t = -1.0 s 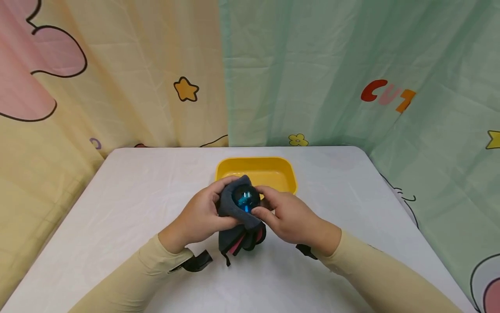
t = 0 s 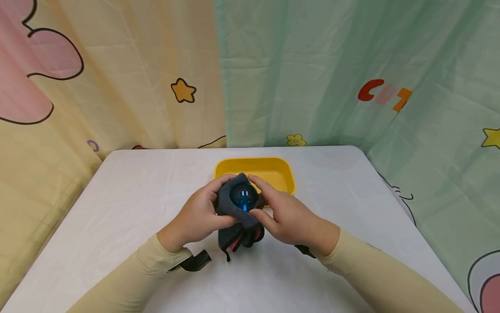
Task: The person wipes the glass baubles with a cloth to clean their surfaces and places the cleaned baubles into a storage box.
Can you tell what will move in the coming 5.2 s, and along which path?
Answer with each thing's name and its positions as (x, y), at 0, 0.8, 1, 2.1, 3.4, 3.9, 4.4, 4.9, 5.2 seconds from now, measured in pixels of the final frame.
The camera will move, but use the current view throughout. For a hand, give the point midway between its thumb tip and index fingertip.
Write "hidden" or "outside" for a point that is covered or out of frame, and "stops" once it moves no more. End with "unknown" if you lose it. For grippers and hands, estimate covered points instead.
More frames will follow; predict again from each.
dark gray and pink cloth: (237, 219) (238, 223) (236, 219) (236, 223) (217, 214) (195, 211) (189, 211) (191, 213) (192, 214)
teal glass bauble: (244, 197) (244, 202) (242, 202) (241, 202) (224, 201) (235, 176) (229, 171) (228, 181) (228, 185)
left hand: (238, 198) (240, 201) (238, 199) (240, 202) (220, 198) (193, 196) (185, 195) (187, 196) (189, 197)
right hand: (245, 198) (247, 204) (246, 199) (248, 204) (236, 198) (241, 178) (230, 174) (228, 183) (227, 187)

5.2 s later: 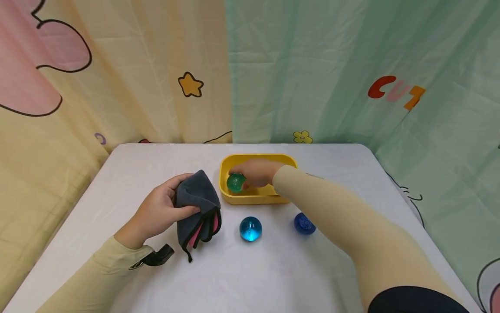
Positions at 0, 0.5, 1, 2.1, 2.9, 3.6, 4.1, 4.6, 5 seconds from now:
dark gray and pink cloth: (198, 210) (201, 211) (202, 211) (207, 212) (225, 219) (235, 226) (236, 227) (236, 229) (237, 225)
dark blue glass bauble: (305, 224) (305, 224) (305, 224) (303, 223) (263, 208) (246, 209) stops
left hand: (195, 193) (198, 194) (199, 195) (205, 197) (225, 207) (242, 210) stops
right hand: (233, 184) (233, 185) (233, 181) (304, 228) (262, 214) (248, 212) (246, 208) stops

